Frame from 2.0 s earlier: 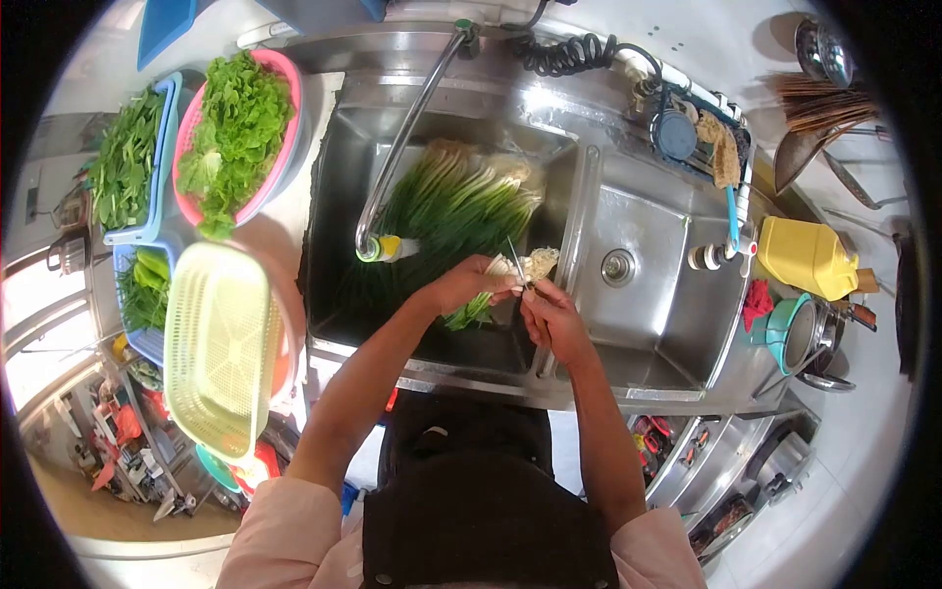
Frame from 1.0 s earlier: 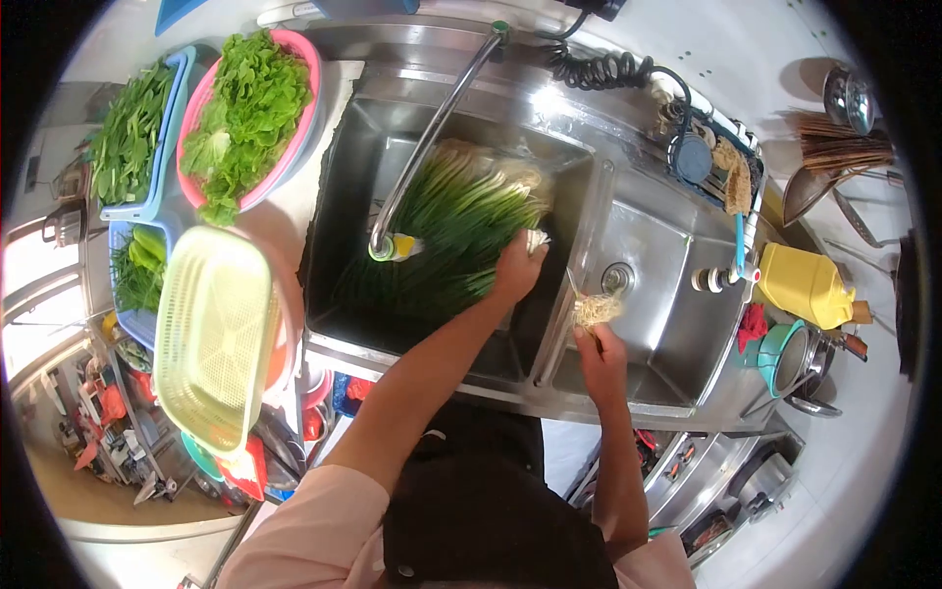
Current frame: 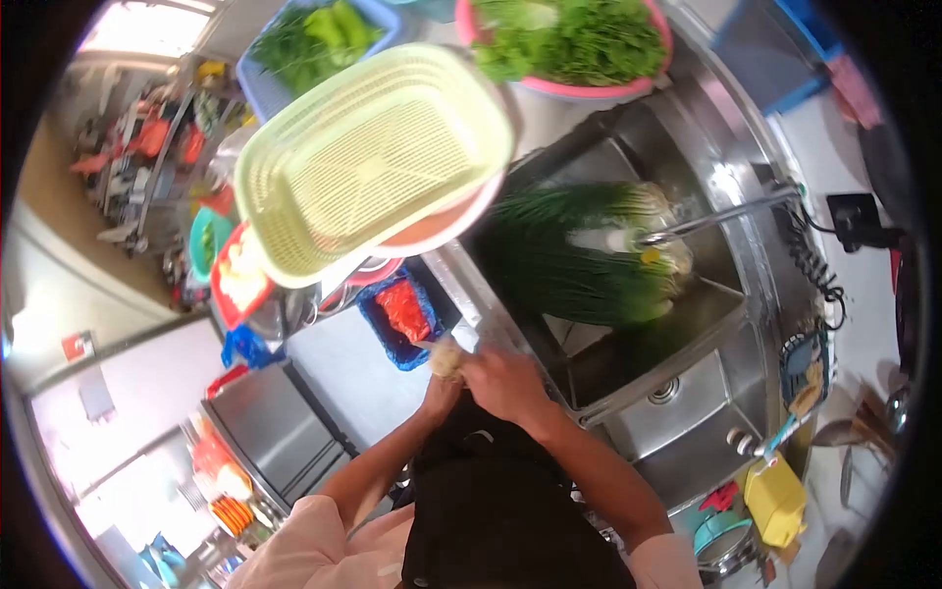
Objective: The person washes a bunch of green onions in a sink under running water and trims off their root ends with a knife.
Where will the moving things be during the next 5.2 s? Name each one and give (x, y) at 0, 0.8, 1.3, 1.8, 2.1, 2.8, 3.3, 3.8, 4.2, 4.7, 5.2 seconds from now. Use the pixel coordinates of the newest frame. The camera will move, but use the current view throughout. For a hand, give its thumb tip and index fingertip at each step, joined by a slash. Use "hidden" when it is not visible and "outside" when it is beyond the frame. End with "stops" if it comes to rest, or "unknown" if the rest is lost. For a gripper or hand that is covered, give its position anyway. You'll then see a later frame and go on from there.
small knife with yellow handle: (661, 361) (659, 361) (641, 425) (659, 360) (680, 307) (688, 304) (688, 303) (687, 313) (684, 308) (685, 306) (689, 301)
left hand: (464, 366)/(471, 361) (629, 311)/(638, 307) (649, 296)/(653, 265) (651, 273)/(649, 240) (661, 279)/(658, 255) (664, 285)/(664, 281) (668, 284)/(668, 282) (658, 294)/(658, 285) (653, 298)/(651, 287) (665, 285)/(665, 283) (671, 281)/(663, 290)
right hand: (469, 375)/(466, 360) (649, 382)/(642, 367) (635, 425)/(636, 410) (682, 339)/(670, 329) (679, 305)/(669, 305) (676, 297)/(673, 300) (676, 292)/(672, 299) (671, 305)/(670, 310) (667, 302)/(669, 306) (667, 302)/(667, 304) (672, 291)/(673, 299)

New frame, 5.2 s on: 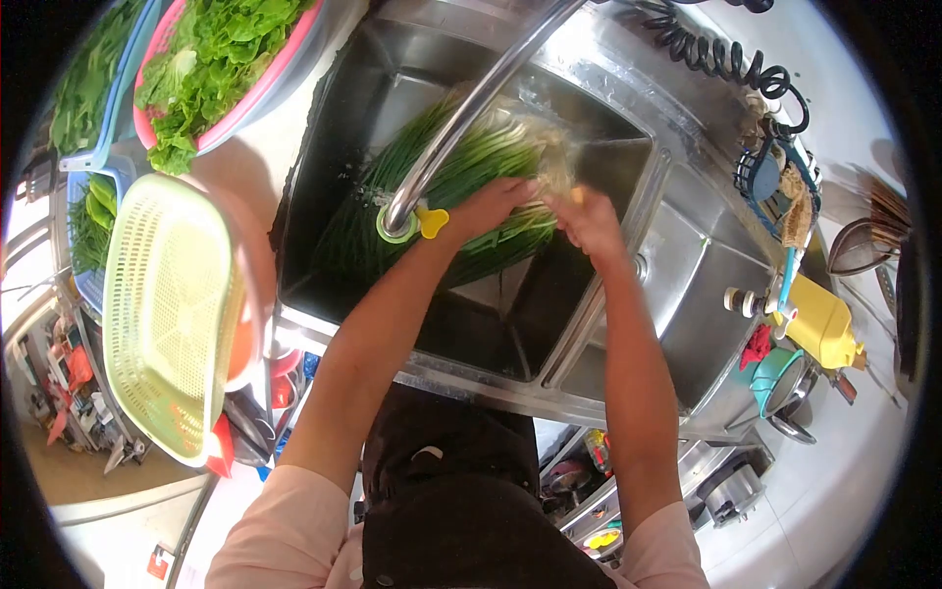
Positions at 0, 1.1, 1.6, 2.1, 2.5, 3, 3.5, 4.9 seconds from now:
small knife with yellow handle: (577, 193) (579, 175) (591, 180) (572, 212) (556, 238) (559, 226) (565, 213) (711, 318)
bunch of green onions: (480, 218) (490, 222) (486, 218) (490, 225) (486, 237) (484, 237) (477, 239) (501, 232)
clump of onion roots: (553, 171) (557, 165) (553, 175) (557, 192) (562, 206) (565, 202) (554, 212) (636, 304)
left hand: (539, 185)/(543, 196) (554, 220)/(553, 201) (540, 221)/(536, 208) (543, 229)/(535, 227) (548, 236)/(534, 223) (547, 229)/(537, 214) (536, 235)/(532, 222) (557, 221)/(564, 208)
right hand: (546, 198)/(557, 203) (547, 185)/(559, 184) (570, 188)/(598, 176) (565, 239)/(574, 245) (561, 241)/(572, 249) (563, 234)/(572, 242) (564, 226)/(561, 226) (665, 323)/(660, 322)

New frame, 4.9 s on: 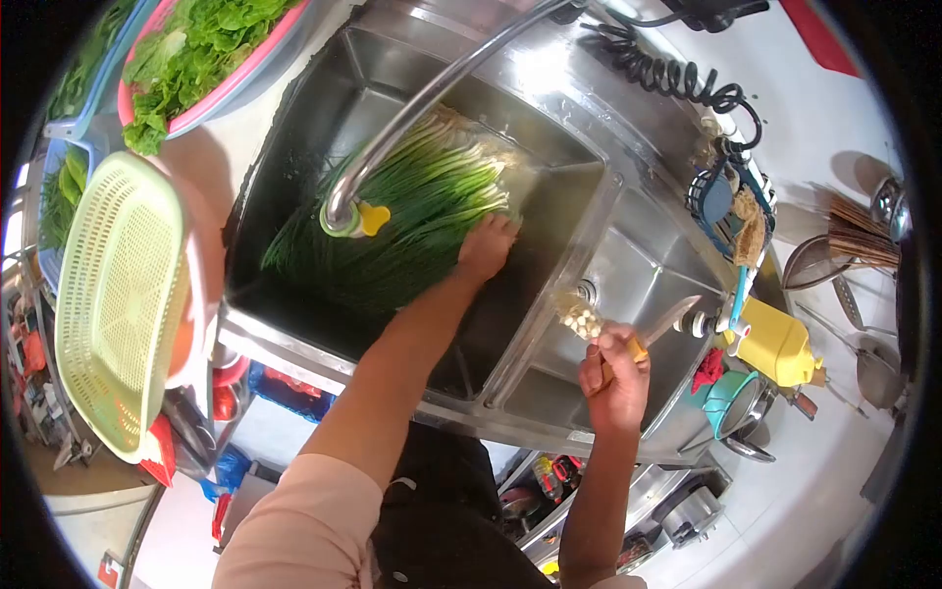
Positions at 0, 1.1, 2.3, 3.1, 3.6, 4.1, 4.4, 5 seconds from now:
small knife with yellow handle: (658, 330) (457, 393) (537, 340) (538, 305) (560, 235) (521, 205) (500, 204) (507, 199)
bunch of green onions: (449, 250) (371, 349) (452, 262) (463, 259) stops
bunch of green onions: hidden hidden hidden (438, 201) (448, 202) (452, 214) (451, 222) (450, 223)
clump of onion roots: (580, 317) (279, 431) hidden hidden hidden hidden hidden hidden
clump of onion roots: hidden hidden hidden (497, 162) (511, 172) (519, 192) (511, 181) (508, 174)
left hand: (506, 242)/(514, 229) (257, 419)/(267, 406) (479, 270)/(473, 233) (490, 192)/(475, 178) (508, 202)/(492, 175) (510, 221)/(497, 216) (502, 210)/(487, 208) (495, 200)/(484, 198)
right hand: (609, 335)/(604, 335) (435, 404)/(431, 385) (511, 356)/(516, 336) (512, 317)/(513, 301) (537, 248)/(540, 236) (524, 223)/(533, 223) (505, 213)/(517, 212) (507, 203)/(517, 212)

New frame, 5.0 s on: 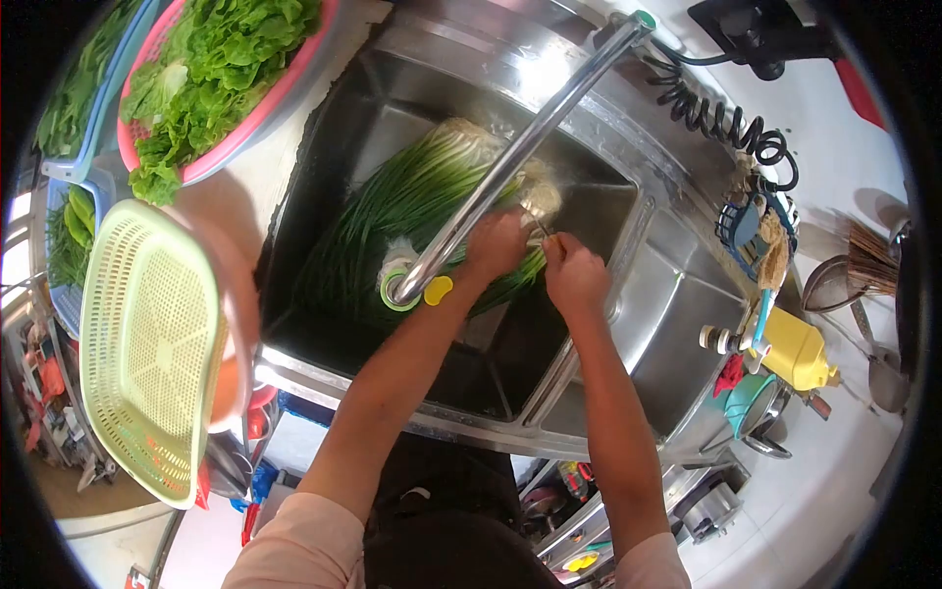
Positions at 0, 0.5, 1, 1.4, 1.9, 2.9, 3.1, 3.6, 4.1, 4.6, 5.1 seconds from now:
small knife with yellow handle: (545, 230) (547, 222) (554, 213) (592, 223) (683, 286) (522, 378) (547, 372) (593, 350) (588, 319) (592, 252) (547, 224)
bunch of green onions: hidden hidden hidden hidden hidden hidden hidden hidden (468, 215) (473, 203) (479, 231)
clump of onion roots: (542, 199) (539, 201) (546, 212) (573, 223) (626, 288) (316, 424) (316, 417) hidden hidden hidden hidden
clump of onion roots: hidden hidden hidden hidden hidden hidden hidden hidden hidden (532, 154) (552, 201)
left hand: (531, 228)/(519, 224) (532, 228)/(523, 213) (535, 237)/(533, 226) (525, 246)/(521, 214) (555, 229)/(539, 199) (301, 437)/(307, 433) (296, 438)/(306, 436) (513, 231)/(504, 219) (524, 207)/(491, 176) (524, 184)/(503, 155) (534, 233)/(526, 211)
right hand: (546, 235)/(554, 241) (545, 231)/(544, 232) (549, 215)/(549, 227) (562, 231)/(565, 228) (631, 297)/(635, 292) (512, 405)/(517, 369) (530, 402)/(533, 369) (567, 367)/(571, 344) (564, 335)/(565, 317) (579, 265)/(581, 258) (551, 229)/(556, 239)

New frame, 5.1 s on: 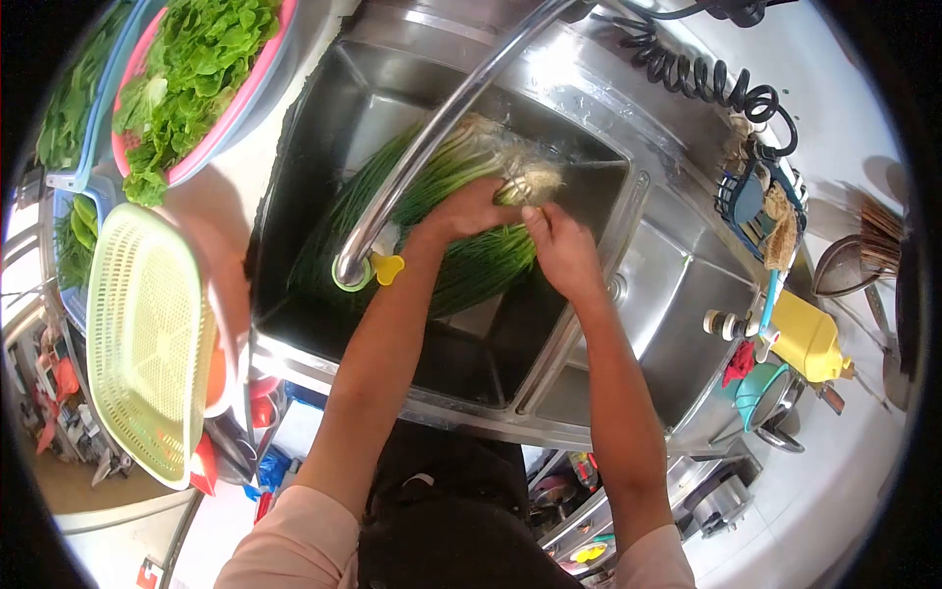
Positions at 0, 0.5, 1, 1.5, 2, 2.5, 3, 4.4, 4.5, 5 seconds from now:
small knife with yellow handle: (528, 202) (531, 220) (516, 210) (506, 197) (506, 200) (519, 209) (569, 199) (504, 376) (519, 371) (567, 327)
bunch of green onions: (464, 214) (465, 229) (464, 235) (461, 238) (456, 237) (451, 233) (460, 218) (446, 200) stops
clump of onion roots: (539, 180) (539, 190) (542, 198) (538, 190) (535, 190) (545, 197) (594, 185) (329, 407) (331, 389) (331, 389)
left hand: (520, 213)/(513, 191) (516, 224)/(503, 208) (505, 225)/(501, 208) (506, 223)/(502, 215) (505, 225)/(503, 218) (506, 224)/(504, 214) (513, 207)/(495, 159) (311, 431)/(311, 423) (311, 429)/(314, 429) (436, 360)/(445, 340)
right hand: (531, 207)/(541, 218) (534, 227)/(544, 243) (522, 221)/(533, 231) (516, 222)/(517, 213) (517, 224)/(512, 215) (526, 223)/(516, 222) (564, 217)/(569, 209) (520, 398)/(530, 353) (531, 392)/(540, 348) (560, 363)/(579, 328)

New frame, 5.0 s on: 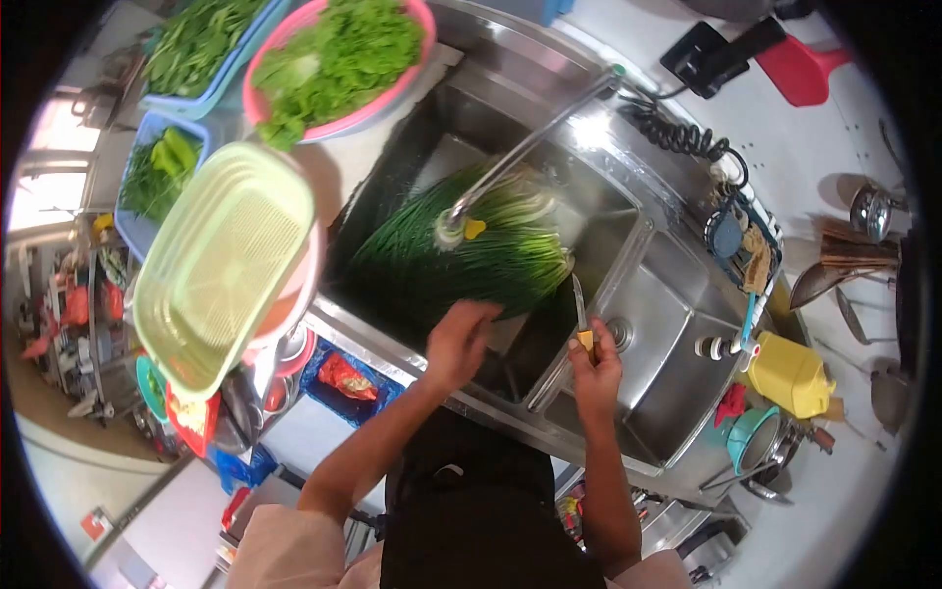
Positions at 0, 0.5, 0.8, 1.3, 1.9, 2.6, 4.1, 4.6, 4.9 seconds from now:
small knife with yellow handle: (581, 318) (591, 324) (592, 320) (590, 287) (595, 298) (584, 268) (573, 236) (565, 240) (547, 230)
bunch of green onions: hidden (510, 212) (510, 212) (510, 212) (512, 212) (517, 217) (499, 232) stops
left hand: (479, 325)/(490, 307) (544, 275)/(537, 254) (551, 230)/(543, 217) (546, 218)/(538, 205) (546, 209)/(529, 189) (552, 216)/(533, 200) (548, 246)/(539, 242) (546, 235)/(539, 228) (542, 238)/(535, 231)
right hand: (574, 344)/(590, 322) (583, 343)/(600, 326) (584, 338)/(601, 322) (581, 304)/(597, 289) (585, 316)/(599, 301) (577, 283)/(587, 273) (557, 232)/(556, 236) (557, 233)/(568, 240) (552, 241)/(560, 249)

